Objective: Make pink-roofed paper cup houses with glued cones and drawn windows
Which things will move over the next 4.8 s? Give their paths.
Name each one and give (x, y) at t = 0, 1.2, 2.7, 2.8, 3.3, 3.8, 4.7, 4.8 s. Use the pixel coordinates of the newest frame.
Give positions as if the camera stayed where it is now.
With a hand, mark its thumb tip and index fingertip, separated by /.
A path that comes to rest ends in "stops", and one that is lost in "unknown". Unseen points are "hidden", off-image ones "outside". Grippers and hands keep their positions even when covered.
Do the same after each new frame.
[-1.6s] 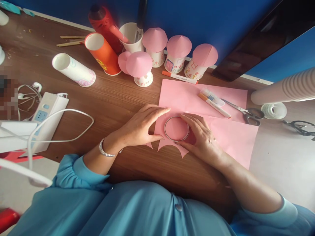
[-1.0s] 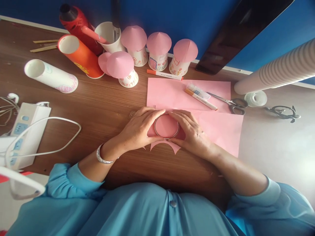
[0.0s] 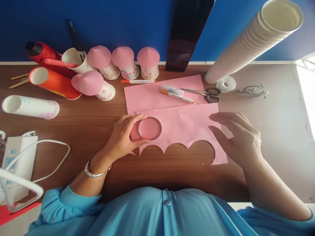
left hand: (150, 138)/(145, 116) (146, 140)/(143, 114) (148, 144)/(142, 115) (148, 144)/(143, 115) (145, 137)/(141, 116) (143, 136)/(140, 115) (142, 133)/(139, 115) (141, 133)/(139, 115)
right hand: (211, 125)/(208, 119) (201, 124)/(197, 117) (205, 121)/(202, 116) (206, 116)/(202, 111) (187, 93)/(183, 89) (193, 93)/(189, 90) (184, 97)/(181, 96) (184, 97)/(181, 95)

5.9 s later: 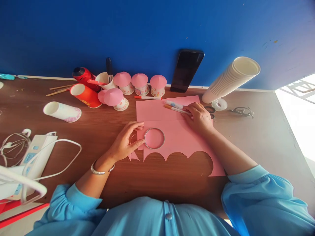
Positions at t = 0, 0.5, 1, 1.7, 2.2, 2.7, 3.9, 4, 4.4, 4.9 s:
left hand: (145, 139)/(144, 124) (140, 137)/(139, 123) (107, 122)/(124, 112) (129, 125)/(129, 120) (133, 126)/(132, 122) (137, 131)/(138, 128) (136, 133)/(139, 130) (136, 133)/(139, 130) (136, 132)/(138, 129) (135, 129)/(137, 126)
right hand: (185, 112)/(182, 109) (184, 112)/(182, 109) (184, 113)/(182, 110) (186, 114)/(184, 109) (186, 118)/(183, 111) (181, 125)/(177, 119) (172, 132)/(162, 130) (172, 132)/(162, 130) (185, 114)/(180, 109) (183, 111)/(180, 103)

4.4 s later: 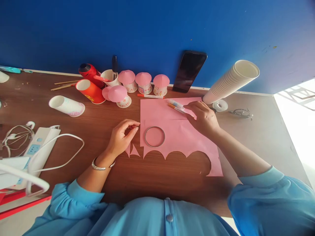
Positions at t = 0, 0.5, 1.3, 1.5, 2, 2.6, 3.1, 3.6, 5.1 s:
white marker with orange end: (179, 110) (179, 110) (181, 111) (182, 110) (179, 141) (192, 137) (202, 134) (194, 125) (162, 113)
small orange marker cap: (171, 106) (171, 106) (171, 107) (172, 105) (160, 142) (142, 127) (134, 120) stops
left hand: (138, 128)/(140, 125) (138, 126)/(139, 123) (150, 129)/(154, 123) (150, 129)/(154, 124) (161, 146)/(163, 139) (146, 135)/(147, 132) (137, 127)/(136, 113) (156, 148)/(150, 124) (169, 175)/(167, 136)
right hand: (186, 113)/(182, 108) (185, 110)/(182, 103) (189, 113)/(186, 112) (190, 112)/(186, 113) (177, 140)/(178, 139) unknown

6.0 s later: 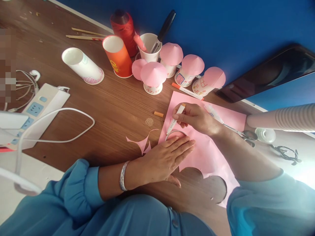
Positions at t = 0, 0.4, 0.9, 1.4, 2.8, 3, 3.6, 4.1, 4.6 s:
white marker with orange end: (176, 119) (173, 119) (182, 117) (202, 122) (215, 142) (215, 146) (211, 163) (202, 176) (201, 177)
left hand: (182, 186)/(193, 147) (181, 186)/(193, 147) (180, 186)/(192, 147) (179, 183)/(193, 146) (182, 188)/(195, 143) (183, 183)/(194, 142) (184, 182)/(190, 141) (182, 180)/(192, 142) (181, 179)/(195, 142)
right hand: (169, 116)/(179, 120) (167, 118)/(175, 121) (177, 114)/(183, 117) (201, 118)/(202, 124) (215, 141)/(212, 142) (215, 146)/(211, 146) (211, 166)/(209, 164) (201, 182)/(197, 176) (199, 180)/(196, 175)

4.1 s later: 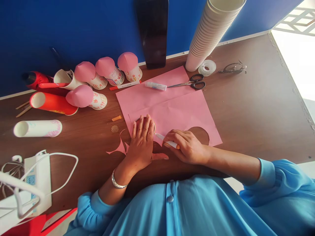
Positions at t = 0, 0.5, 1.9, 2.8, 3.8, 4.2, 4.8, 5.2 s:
white marker with orange end: (167, 140) (166, 141) (196, 135) (194, 137) (185, 138) stops
left hand: (168, 152)/(153, 120) (168, 153)/(153, 120) (148, 134)/(153, 118) (133, 133)/(144, 115) (142, 137)/(149, 117) (138, 134)/(145, 116) (140, 137)/(147, 119) (141, 137)/(147, 120)
right hand: (166, 145)/(163, 143) (164, 145)/(164, 143) (194, 136)/(194, 136) (191, 138)/(191, 136) (182, 140)/(183, 137) stops

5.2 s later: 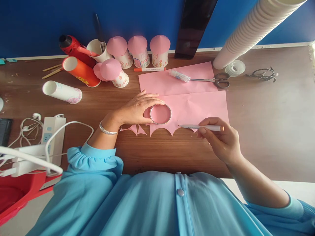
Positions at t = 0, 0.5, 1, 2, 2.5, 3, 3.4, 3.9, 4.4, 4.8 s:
white marker with orange end: (201, 127) (202, 127) (182, 140) (175, 143) (167, 143) (157, 142) (156, 139) (154, 135) (157, 134) (164, 137)
left hand: (154, 121)/(164, 106) (153, 118)/(166, 102) (161, 108)/(168, 101) (152, 119)/(169, 107) (151, 117)/(169, 108) (152, 118)/(172, 106) (153, 112)/(171, 107) (153, 115)/(172, 108) stops
right hand: (199, 127)/(199, 127) (198, 128)/(199, 126) (182, 141)/(180, 141) (179, 146)/(172, 144) (172, 146)/(164, 146) (162, 147)/(157, 146) (160, 144)/(156, 144) (157, 140)/(154, 138) (161, 137)/(159, 140) (169, 140)/(164, 142)

